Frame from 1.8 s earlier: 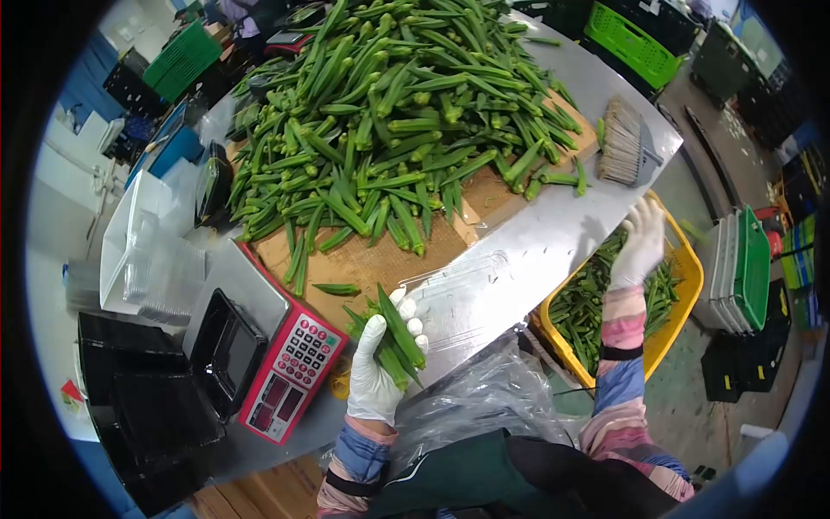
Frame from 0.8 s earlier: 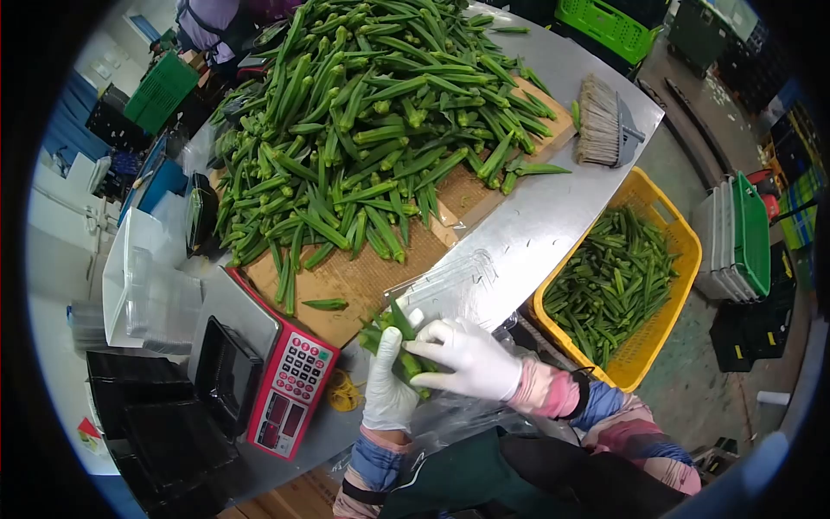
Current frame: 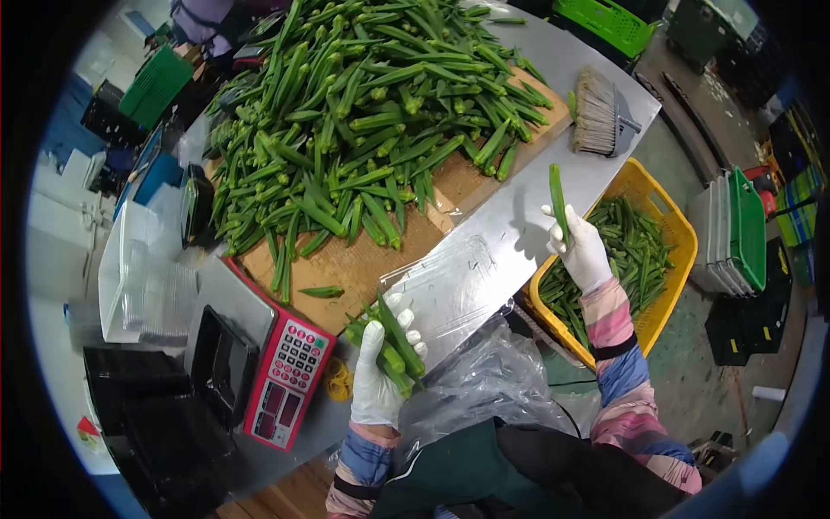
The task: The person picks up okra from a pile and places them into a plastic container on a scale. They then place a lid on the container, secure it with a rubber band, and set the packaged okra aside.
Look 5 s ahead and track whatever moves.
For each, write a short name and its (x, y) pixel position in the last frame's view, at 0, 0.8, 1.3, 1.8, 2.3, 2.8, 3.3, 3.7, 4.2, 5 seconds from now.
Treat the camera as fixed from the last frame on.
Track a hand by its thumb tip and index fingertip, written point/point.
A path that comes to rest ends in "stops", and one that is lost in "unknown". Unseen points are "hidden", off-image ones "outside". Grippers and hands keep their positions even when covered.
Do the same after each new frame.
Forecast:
bunch of okra pods: (393, 345) (387, 357) (379, 353) (380, 358) (383, 360) (381, 359) (380, 359) (381, 359) (382, 357) (366, 360)
okra pod: hidden hidden hidden hidden hidden (415, 232) (427, 253) stops
okra pod: hidden hidden hidden hidden hidden hidden hidden hidden (423, 144) (394, 273)
left hand: (373, 324)/(397, 305) (363, 341)/(392, 316) (353, 337)/(380, 315) (354, 339)/(382, 319) (360, 343)/(387, 322) (359, 345)/(386, 324) (358, 341)/(386, 321) (359, 342)/(385, 321) (358, 342)/(385, 322) (327, 348)/(363, 317)
right hand: (568, 207)/(543, 214) (585, 170)/(569, 160) (579, 131)/(588, 118) (405, 87)/(402, 43) (392, 188)/(366, 182) (444, 189)/(430, 177) (427, 161)/(418, 132) (428, 172)/(422, 151) (459, 154)/(448, 166) (431, 295)/(415, 307)

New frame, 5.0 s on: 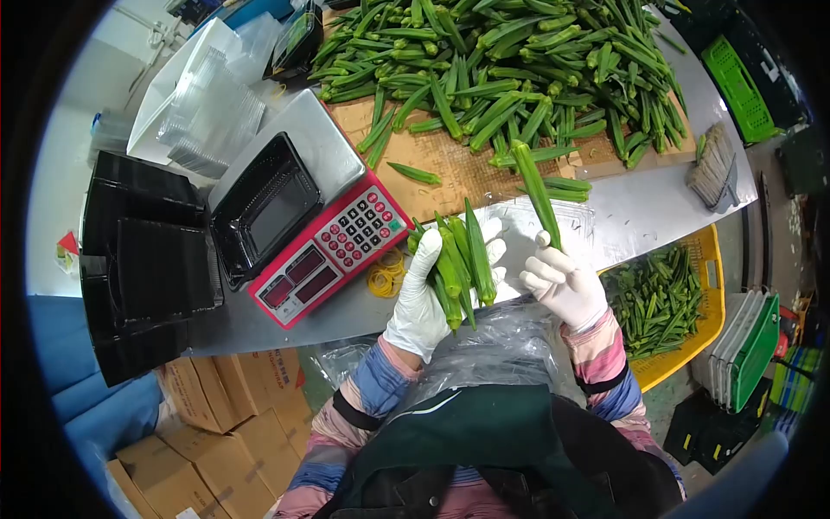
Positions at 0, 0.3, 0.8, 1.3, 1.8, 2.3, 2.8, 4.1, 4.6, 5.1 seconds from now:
okra pod: (559, 195) (559, 195) (559, 195) (559, 195) (559, 195) (559, 195) (559, 195) (588, 184) (484, 256) hidden
okra pod: (537, 154) (537, 154) (537, 154) (566, 158) (460, 249) (460, 278) (461, 275) (461, 279) hidden hidden
left hand: (429, 234)/(473, 219) (428, 233)/(473, 220) (434, 236)/(470, 225) (435, 236)/(469, 226) (447, 242)/(478, 227) (444, 260)/(471, 242) (447, 254)/(477, 236) (448, 253)/(473, 242) (454, 249)/(478, 230) (396, 257)/(452, 233)
right hand: (558, 232)/(543, 236) (559, 239)/(543, 240) (567, 165)/(574, 140) (586, 170)/(553, 175) (488, 283)/(493, 280) (572, 202)/(573, 194) (590, 187)/(575, 191) (612, 191)/(595, 201) (491, 270)/(502, 261) (493, 180)/(500, 194)

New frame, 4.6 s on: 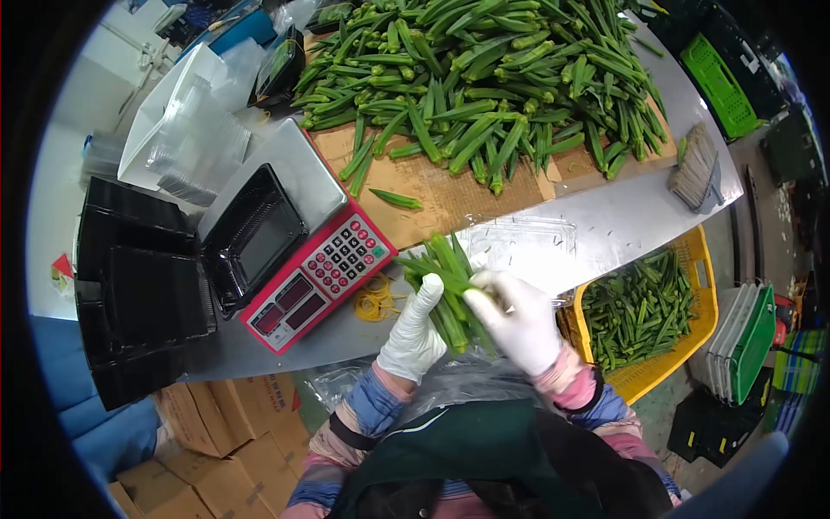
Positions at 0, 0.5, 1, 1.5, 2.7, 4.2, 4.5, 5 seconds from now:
bunch of okra pods: (446, 288) (432, 296) (429, 293) (435, 289) (260, 236) stops
okra pod: (507, 148) (507, 148) (510, 177) (450, 272) hidden hidden hidden hidden
okra pod: hidden hidden hidden hidden (230, 264) (487, 308) hidden hidden
left hand: (433, 275)/(458, 253) (378, 284)/(433, 257) (370, 276)/(428, 250) (373, 276)/(420, 250) (159, 244)/(155, 222) (435, 359)/(432, 320) (438, 349)/(436, 319) (422, 338)/(429, 311)
right hand: (471, 293)/(482, 283) (469, 205)/(477, 217) (512, 180)/(505, 185) (458, 283)/(466, 287) (489, 261)/(479, 265) (504, 273)/(495, 283) (673, 263)/(658, 243) (420, 153)/(439, 134)

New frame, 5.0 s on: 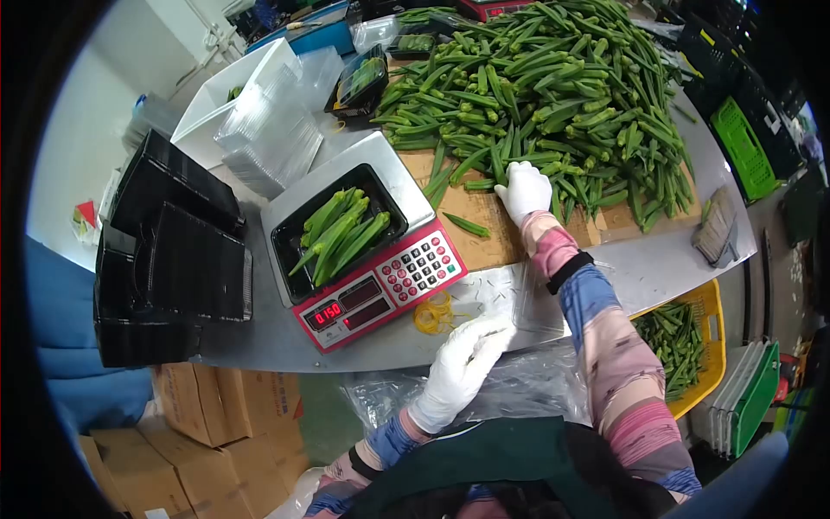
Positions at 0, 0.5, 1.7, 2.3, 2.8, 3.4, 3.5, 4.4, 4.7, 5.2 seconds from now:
okra pod: (498, 165) (546, 217) hidden hidden hidden hidden hidden hidden hidden hidden
okra pod: hidden hidden hidden (581, 238) (580, 242) (486, 306) (483, 306) (490, 312) (496, 320) (493, 303)
okra pod: hidden hidden hidden (542, 228) (542, 228) (537, 223) (540, 227) (497, 290) (504, 306) (505, 304)
left hand: (498, 343)/(506, 320) (489, 315)/(499, 301) (526, 321)/(538, 318) (519, 324)/(530, 322) (519, 323)/(530, 321) (499, 300)/(511, 295) (498, 299)/(512, 295) (492, 283)/(508, 281) (504, 296)/(516, 293) (512, 298)/(521, 288)
right hand: (493, 188)/(511, 175) (559, 239)/(530, 231) (638, 291)/(644, 284) (604, 260)/(601, 258) (601, 275)/(614, 258) (549, 238)/(555, 232) (559, 230)/(563, 227) (536, 290)/(533, 291) (610, 204)/(606, 192) (615, 245)/(596, 226)

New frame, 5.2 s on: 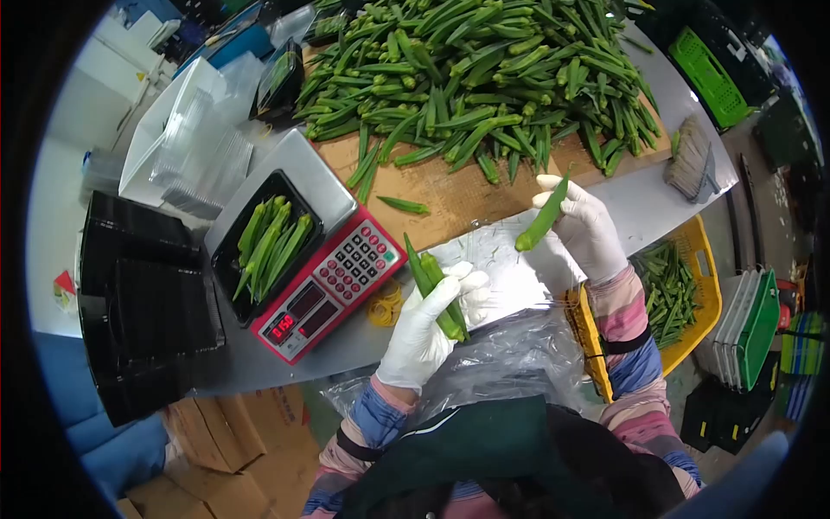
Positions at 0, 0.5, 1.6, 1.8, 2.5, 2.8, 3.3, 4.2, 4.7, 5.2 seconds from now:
okra pod: (431, 291) (444, 291) (434, 298) (438, 298) (428, 295) (418, 283) (391, 282) hidden hidden hidden
okra pod: (442, 291) (456, 293) (446, 296) (449, 294) (440, 292) (427, 276) hidden hidden hidden hidden
okra pod: (542, 217) (469, 291) (458, 294) (461, 294) (452, 292) (445, 278) hidden hidden hidden hidden
okra pod: hidden hidden (611, 139) (616, 139) (524, 201) (464, 252) (412, 280) hidden hidden hidden
left hand: (449, 282)/(462, 267) (473, 303)/(485, 284) (462, 302)/(469, 288) (464, 302)/(472, 288) (452, 299)/(464, 283) (439, 286)/(452, 260) (432, 303)/(415, 264) (172, 267)/(162, 236) (228, 298)/(191, 250) (257, 290)/(221, 240)
right hand: (565, 201)/(539, 182) (482, 287)/(462, 269) (632, 155)/(631, 144) (653, 170)/(648, 157) (572, 232)/(553, 221) (521, 278)/(509, 265) (480, 323)/(469, 311) (470, 326)/(458, 315) (339, 277)/(297, 221) (273, 274)/(247, 225)

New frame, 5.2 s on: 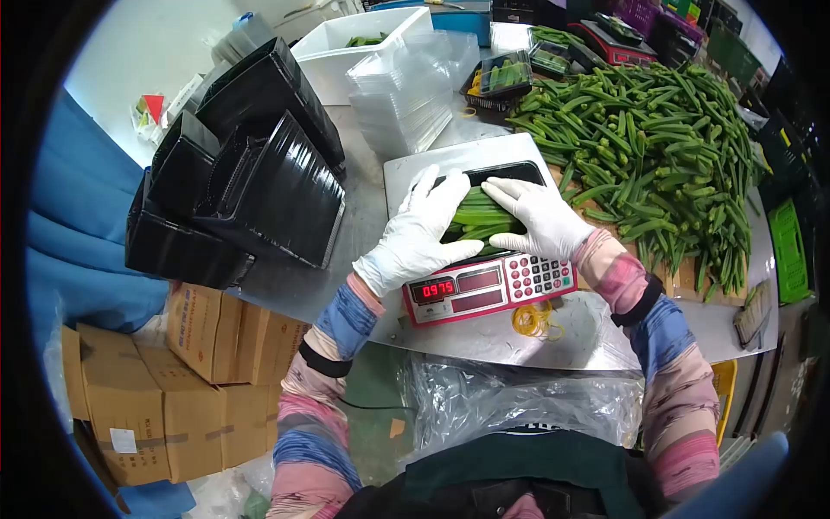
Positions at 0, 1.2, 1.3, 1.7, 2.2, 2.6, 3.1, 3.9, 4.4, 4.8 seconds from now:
clear plastic lid: (607, 330) (607, 330) (607, 330) (607, 330) (623, 333) (626, 331) (490, 188) (477, 210) (476, 218) (474, 209)
left hand: (470, 244)/(465, 180) (256, 185)/(247, 183) (288, 182)/(276, 155) (542, 327)/(563, 309) (607, 358)/(608, 323) (637, 338)/(628, 308) (501, 213)/(420, 172) (432, 205)/(406, 169) (441, 203)/(416, 173) (462, 216)/(417, 154)
right hand: (492, 240)/(487, 185) (630, 299)/(636, 273) (629, 310)/(636, 286) (643, 390)/(657, 357) (635, 386)/(667, 345) (676, 363)/(674, 350) (585, 195)/(577, 171) (542, 188)/(529, 145) unknown

